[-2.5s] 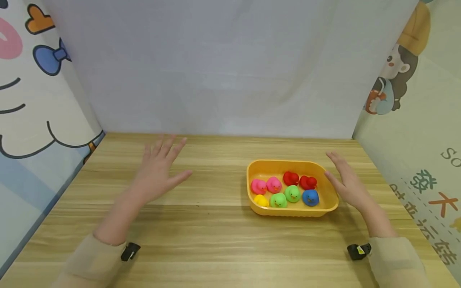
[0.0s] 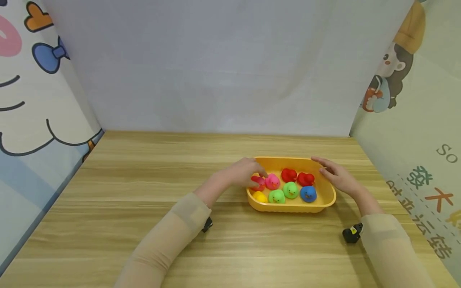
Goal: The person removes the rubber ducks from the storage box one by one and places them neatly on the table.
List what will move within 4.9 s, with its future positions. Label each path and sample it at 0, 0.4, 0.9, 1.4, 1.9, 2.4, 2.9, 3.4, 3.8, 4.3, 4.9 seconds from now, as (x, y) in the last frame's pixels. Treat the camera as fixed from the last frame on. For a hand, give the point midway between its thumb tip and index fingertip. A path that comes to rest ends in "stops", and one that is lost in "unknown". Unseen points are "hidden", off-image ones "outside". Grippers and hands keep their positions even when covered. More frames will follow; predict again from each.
pink rubber duck: (259, 183) (259, 184) (259, 183) (258, 183) (256, 173) (248, 162) (236, 148) (227, 147) (226, 147) (224, 152) (225, 155)
left hand: (259, 181) (257, 181) (257, 182) (258, 180) (255, 172) (246, 162) (233, 148) (225, 147) (225, 148) (223, 151) (224, 153)

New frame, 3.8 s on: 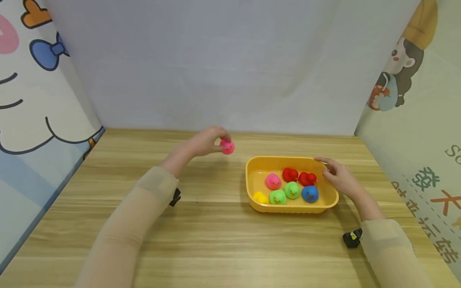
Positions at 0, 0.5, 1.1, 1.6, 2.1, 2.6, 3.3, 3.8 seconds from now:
left hand: (226, 147) (224, 150) (225, 152) (224, 151) (224, 149) (225, 147) (231, 148) (242, 159)

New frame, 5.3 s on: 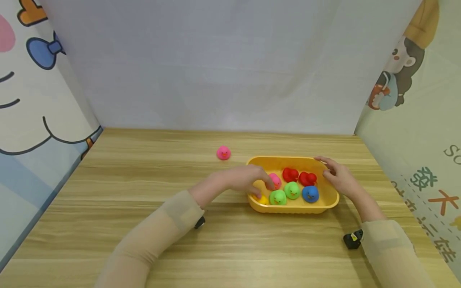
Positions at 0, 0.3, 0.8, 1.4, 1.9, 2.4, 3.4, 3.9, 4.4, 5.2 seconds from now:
yellow rubber duck: (261, 198) (261, 198) (263, 199) (263, 198) (261, 193) (260, 188) (249, 178) (236, 167) (226, 158) (215, 148)
left hand: (262, 192) (260, 197) (259, 198) (260, 197) (260, 190) (259, 188) (246, 177) (232, 166) (223, 158) (212, 150)

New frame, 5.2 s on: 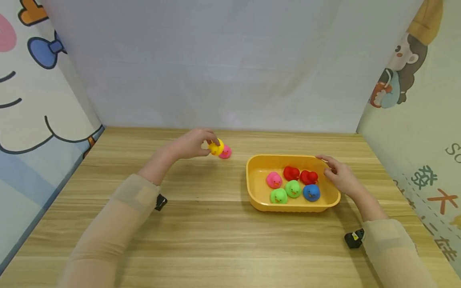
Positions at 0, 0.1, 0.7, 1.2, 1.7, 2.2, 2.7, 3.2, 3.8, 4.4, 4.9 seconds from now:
left hand: (213, 149) (212, 149) (209, 150) (209, 150) (209, 148) (209, 146) (209, 144) (215, 142) (228, 146) (245, 157) (260, 171)

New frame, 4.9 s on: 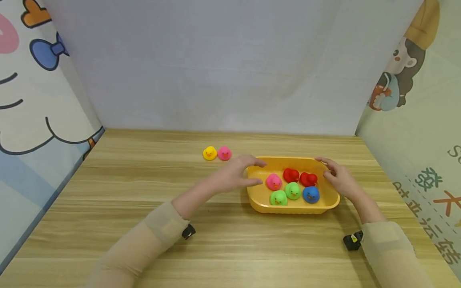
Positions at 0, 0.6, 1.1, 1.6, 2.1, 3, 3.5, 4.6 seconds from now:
green rubber duck: (279, 198) (279, 198) (279, 198) (280, 199) (280, 199) (278, 196) (275, 190) (256, 172)
left hand: (260, 173) (271, 185) (276, 192) (276, 196) (276, 196) (274, 190) (270, 185) (250, 169)

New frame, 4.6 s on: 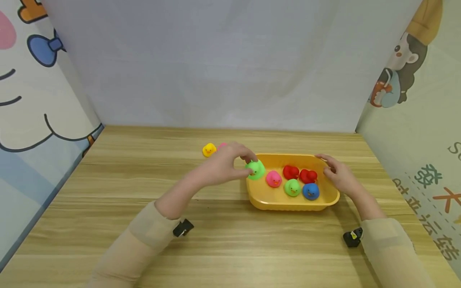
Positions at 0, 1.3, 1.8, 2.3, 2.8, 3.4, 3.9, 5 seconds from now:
green rubber duck: (255, 170) (214, 150) (200, 146) (192, 145) (190, 148) stops
left hand: (250, 167) (208, 149) (195, 146) (188, 145) (189, 147) (193, 148) (193, 148) (193, 143)

